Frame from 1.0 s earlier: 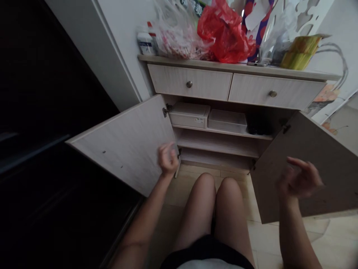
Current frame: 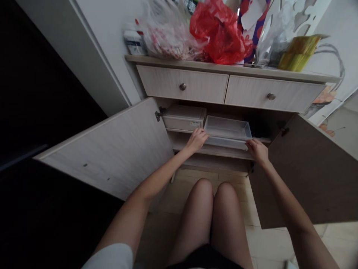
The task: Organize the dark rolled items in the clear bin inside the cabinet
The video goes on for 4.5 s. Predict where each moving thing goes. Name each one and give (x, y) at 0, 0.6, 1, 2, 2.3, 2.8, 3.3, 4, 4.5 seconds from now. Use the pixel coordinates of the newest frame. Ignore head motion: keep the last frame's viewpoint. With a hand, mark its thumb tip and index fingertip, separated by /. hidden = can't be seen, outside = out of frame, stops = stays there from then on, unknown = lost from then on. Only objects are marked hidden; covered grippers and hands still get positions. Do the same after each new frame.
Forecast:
clear plastic bin: (227, 134) (218, 187) (219, 184) stops
black plaid folded umbrella: hidden hidden hidden (249, 130) (234, 147) (219, 174) stops
navy folded umbrella: hidden hidden hidden hidden (258, 127) (258, 127) (258, 127) (253, 131) (230, 170)
left hand: (207, 137)/(209, 138) (191, 201)/(195, 201) (193, 183)/(195, 179) stops
right hand: (247, 143)/(246, 143) (245, 202)/(242, 203) (243, 201)/(240, 191) (253, 134)/(255, 134) (254, 158)/(251, 155) (239, 180)/(233, 175) (244, 144)/(244, 144) (256, 135)/(259, 135) (250, 172)/(249, 168)

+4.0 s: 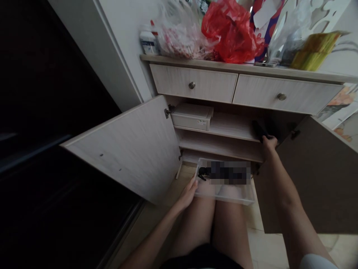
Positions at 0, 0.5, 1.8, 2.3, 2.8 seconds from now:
navy folded umbrella: (260, 132) (235, 169) (224, 185) stops
blue plaid folded umbrella: hidden (274, 129) (270, 126) (258, 142) (232, 176)
right hand: (263, 137)/(266, 136) (255, 173)/(254, 170) (267, 136)/(269, 135) unknown

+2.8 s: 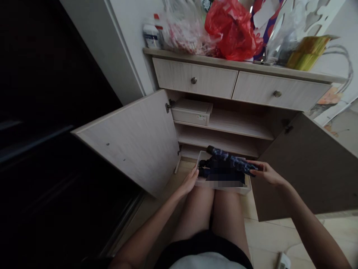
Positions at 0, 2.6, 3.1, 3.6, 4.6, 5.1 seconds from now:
clear plastic bin: (223, 174) (222, 174) (239, 169) (243, 152) hidden hidden
white storage box: (192, 112) hidden (195, 124) (191, 136) (215, 146) (222, 121)
blue plaid folded umbrella: (232, 161) (240, 166) (240, 166) (240, 166) hidden hidden
right hand: (249, 172)/(244, 163) (246, 171)/(239, 173) (263, 172)/(260, 172) (265, 155)/(263, 156) unknown

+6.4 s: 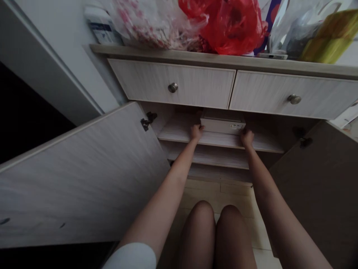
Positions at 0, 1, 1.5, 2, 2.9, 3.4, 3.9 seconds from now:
light wood cabinet door: (92, 183) (92, 183) (87, 185) (134, 169) (184, 152) (184, 147) (183, 146)
light wood cabinet door: (319, 194) (319, 194) (309, 192) (299, 190) (268, 159) (266, 154) (266, 153)
left hand: (203, 127)/(203, 130) (160, 165)/(164, 170) outside unknown
right hand: (241, 130)/(241, 131) (296, 178)/(293, 177) unknown

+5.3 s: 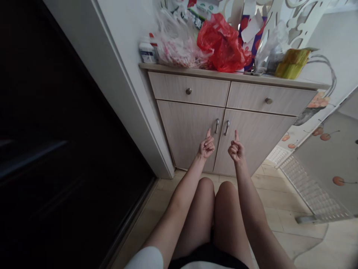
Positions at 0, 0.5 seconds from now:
left hand: (210, 138)/(212, 130) (218, 129)/(218, 127)
right hand: (233, 142)/(234, 130) (224, 129)/(224, 131)

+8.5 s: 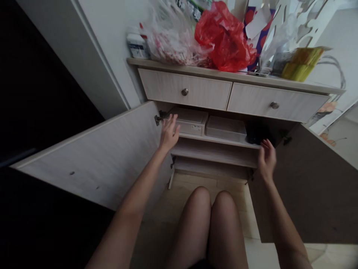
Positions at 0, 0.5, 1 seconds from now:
light wood cabinet door: (109, 158) (112, 163) (147, 165)
light wood cabinet door: (309, 187) (297, 186) (288, 184)
left hand: (176, 130)/(175, 116) (104, 177)/(110, 163) (124, 185)/(128, 181)

